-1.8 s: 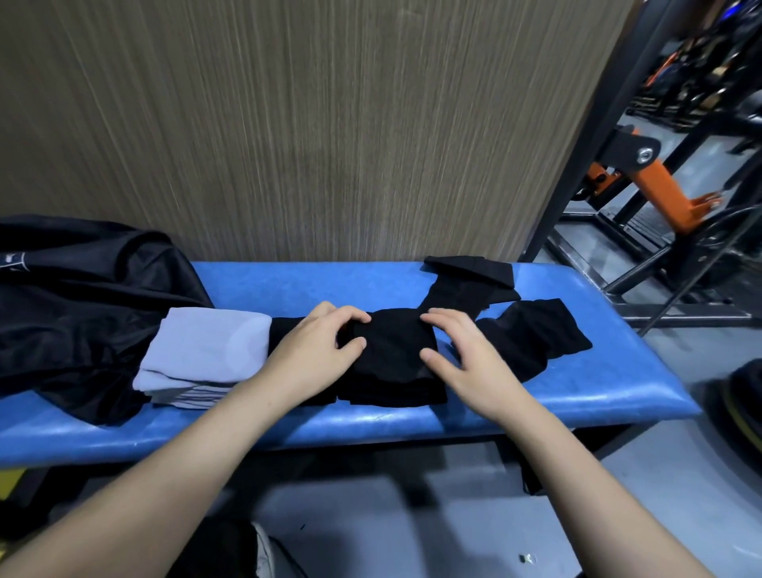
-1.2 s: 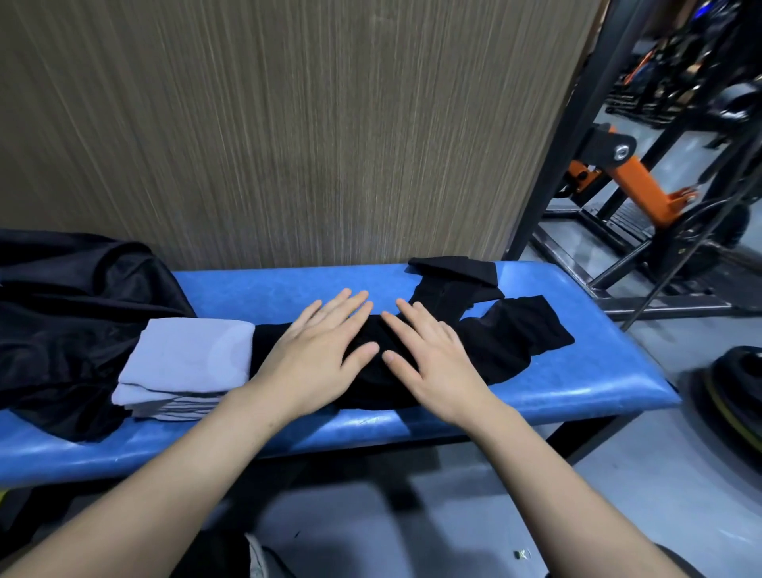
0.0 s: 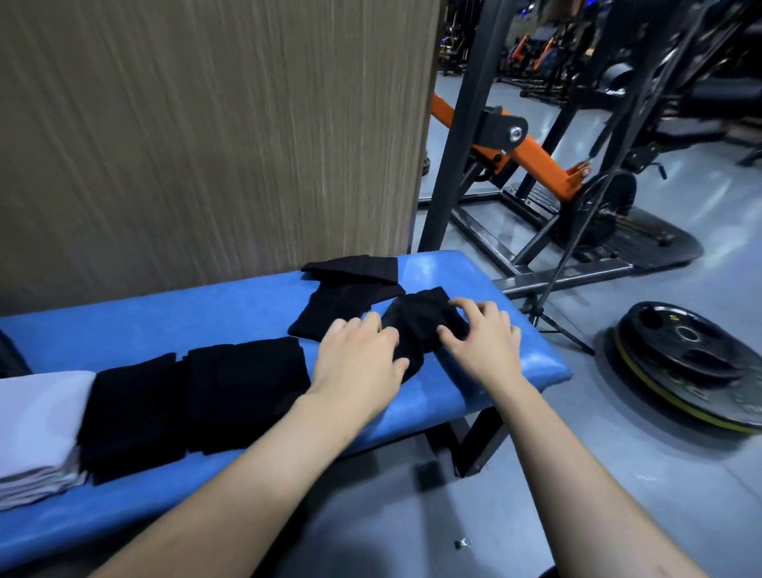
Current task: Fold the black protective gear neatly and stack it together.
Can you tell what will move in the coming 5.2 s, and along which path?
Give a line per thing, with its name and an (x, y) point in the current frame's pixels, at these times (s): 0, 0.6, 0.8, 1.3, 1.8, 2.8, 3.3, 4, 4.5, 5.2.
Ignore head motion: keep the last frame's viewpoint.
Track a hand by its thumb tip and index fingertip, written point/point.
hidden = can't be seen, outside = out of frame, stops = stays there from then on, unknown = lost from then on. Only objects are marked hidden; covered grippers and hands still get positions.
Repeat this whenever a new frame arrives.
black knee sleeve: (419, 324) (430, 344) (442, 352) (449, 355) (451, 359) (399, 360) (409, 365) (426, 362) (433, 360) (432, 338)
left hand: (407, 345)/(394, 333) (387, 366)/(394, 350) (384, 369)/(394, 344) (389, 371)/(403, 341) (396, 373)/(400, 338) (382, 354)/(382, 333) (393, 351)/(382, 330) (406, 363)/(405, 334) (410, 368)/(408, 344) (405, 343)/(415, 320)
right hand: (440, 326)/(450, 305) (493, 343)/(484, 327) (526, 361)/(519, 346) (511, 339)/(533, 338) (534, 360)/(509, 347) (413, 352)/(401, 323) (428, 340)/(418, 328) (451, 369)/(446, 343) (466, 361)/(452, 343) (454, 340)/(443, 315)

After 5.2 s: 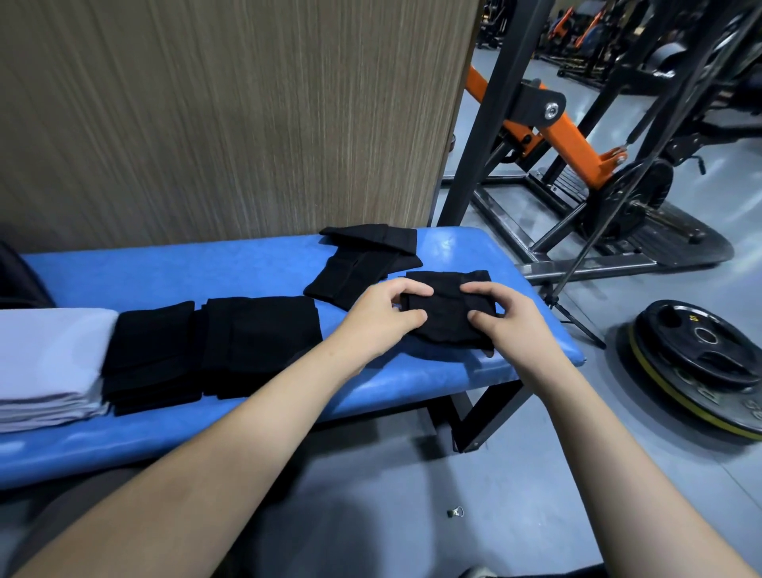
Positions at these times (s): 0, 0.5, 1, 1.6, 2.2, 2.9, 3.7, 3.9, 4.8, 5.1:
black knee sleeve: (448, 310) (324, 307) (244, 325) (259, 325) (284, 327) stops
black wrist wrap: (369, 243) (369, 243) (369, 243) (369, 243) (369, 243) (369, 243) (377, 239) (383, 239) (384, 240) (402, 231)
left hand: (422, 311)/(434, 289) (286, 301)/(303, 284) (208, 336)/(220, 312) (227, 331)/(236, 304) (226, 329)/(244, 280) (257, 294)/(264, 280) (368, 242)/(374, 221) (371, 241)/(375, 223) (376, 223)/(376, 221) (392, 219)/(398, 217)
right hand: (470, 314)/(461, 287) (351, 322)/(346, 287) (283, 342)/(277, 314) (292, 349)/(287, 320) (272, 349)/(275, 302) (319, 303)/(320, 295) (393, 259)/(399, 244) (394, 257)/(402, 240) (392, 263)/(403, 240) (387, 250)/(415, 221)

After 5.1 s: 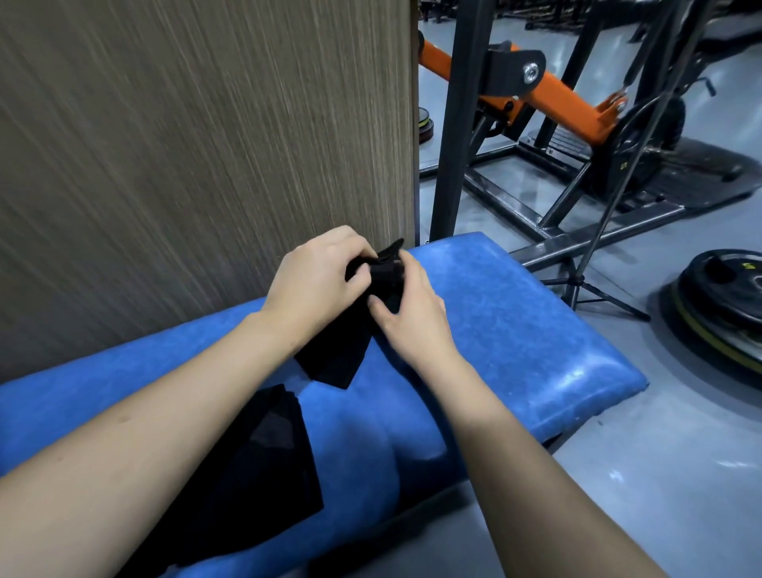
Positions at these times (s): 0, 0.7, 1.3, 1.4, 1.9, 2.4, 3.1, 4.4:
black wrist wrap: (381, 272) (416, 279) (468, 381) (466, 389) (414, 394) (437, 390) (443, 386) (445, 387)
left hand: (363, 266)/(371, 259) (383, 297)/(431, 272) (480, 365)/(466, 341) (476, 378)/(470, 351) (397, 378)/(401, 332) (416, 394)/(414, 378) (438, 379)/(404, 367) (477, 425)/(433, 384)
right hand: (368, 299)/(395, 254) (402, 313)/(405, 249) (491, 371)/(456, 345) (484, 378)/(456, 348) (472, 418)/(454, 359) (476, 393)/(470, 363) (470, 412)/(466, 368) (466, 402)/(464, 363)

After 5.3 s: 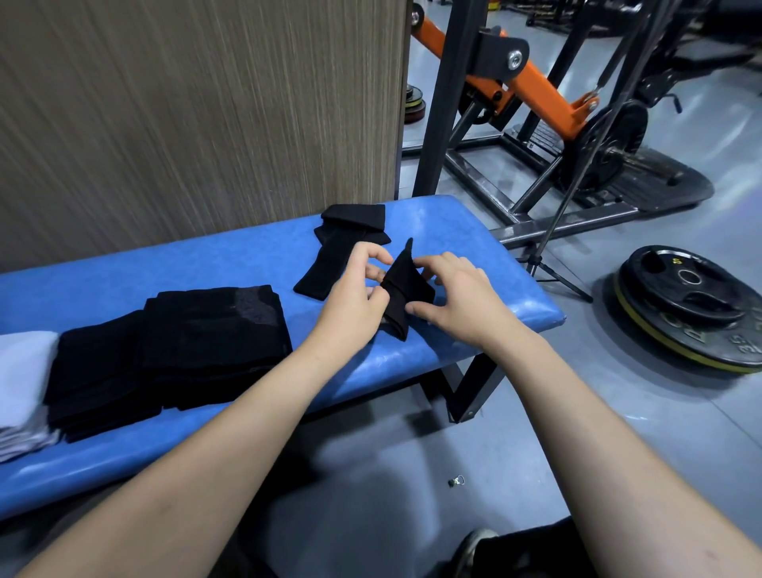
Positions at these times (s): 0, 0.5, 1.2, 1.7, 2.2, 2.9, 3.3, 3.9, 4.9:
black wrist wrap: (402, 292) (400, 303) (400, 295) (300, 272) (115, 315) (117, 350) (115, 355) (101, 354) (101, 354)
black wrist wrap: (354, 219) (354, 219) (354, 219) (354, 219) (354, 219) (354, 219) (354, 219) (354, 219) (372, 216)
left hand: (375, 294)/(396, 268) (384, 306)/(385, 292) (381, 290)/(394, 271) (249, 249)/(270, 243) (35, 316)/(57, 301) (62, 349)/(77, 340) (61, 331)/(76, 325) (263, 255)/(278, 248) (359, 224)/(362, 209)
right hand: (405, 304)/(411, 262) (407, 314)/(409, 284) (410, 295)/(409, 281) (314, 269)/(308, 253) (111, 319)/(102, 300) (106, 345)/(111, 322) (83, 342)/(101, 316) (334, 278)/(337, 266) (371, 242)/(387, 214)

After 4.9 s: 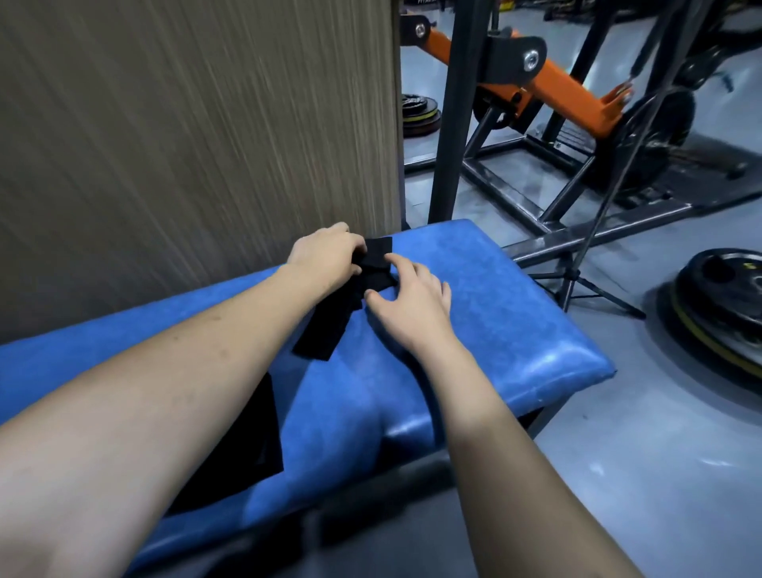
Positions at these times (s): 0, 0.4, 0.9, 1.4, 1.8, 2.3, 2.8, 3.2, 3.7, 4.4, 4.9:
black wrist wrap: (374, 254) (375, 270) (392, 281) (380, 352) (389, 372) (403, 367) (395, 361) (397, 355) (389, 367) (399, 354) (383, 362)
left hand: (359, 265)/(362, 248) (359, 258)/(368, 252) (371, 304)/(384, 286) (368, 327)/(365, 298) (353, 348)/(361, 316) (410, 384)/(386, 359) (388, 382)/(378, 385) (375, 351)/(376, 356) (350, 383)/(357, 354) (397, 370)/(380, 372) (371, 355)/(360, 343)
right hand: (370, 289)/(389, 254) (374, 282)/(388, 246) (382, 309)/(386, 268) (418, 346)/(403, 305) (418, 353)/(412, 328) (439, 395)/(439, 349) (426, 400)/(428, 355) (410, 381)/(412, 334) (415, 377)/(410, 335) (426, 381)/(427, 339) (389, 378)/(392, 351)

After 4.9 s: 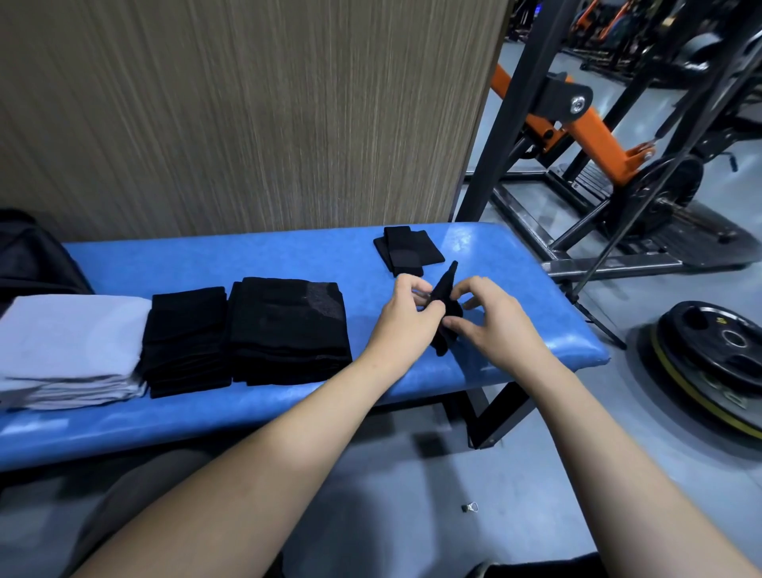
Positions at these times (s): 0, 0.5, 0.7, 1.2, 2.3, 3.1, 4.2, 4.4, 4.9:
black wrist wrap: (445, 307) (436, 304) (434, 305) (400, 266) (185, 317) (187, 311) stops
black wrist wrap: (407, 249) (407, 249) (407, 249) (407, 249) (407, 249) (407, 249) (409, 265) (421, 282) (458, 314)
left hand: (440, 298)/(431, 289) (424, 305)/(437, 278) (421, 298)/(434, 275) (378, 273)/(387, 250) (158, 307)/(180, 294) (342, 258)/(350, 249) (422, 299)/(423, 294) (446, 328)/(446, 331) (464, 344)/(475, 320)
right hand: (444, 323)/(451, 301) (444, 311)/(450, 299) (444, 305)/(452, 290) (415, 271)/(412, 249) (202, 302)/(193, 294) (394, 280)/(393, 269) (429, 294)/(423, 287) (454, 306)/(454, 311) (484, 345)/(486, 322)

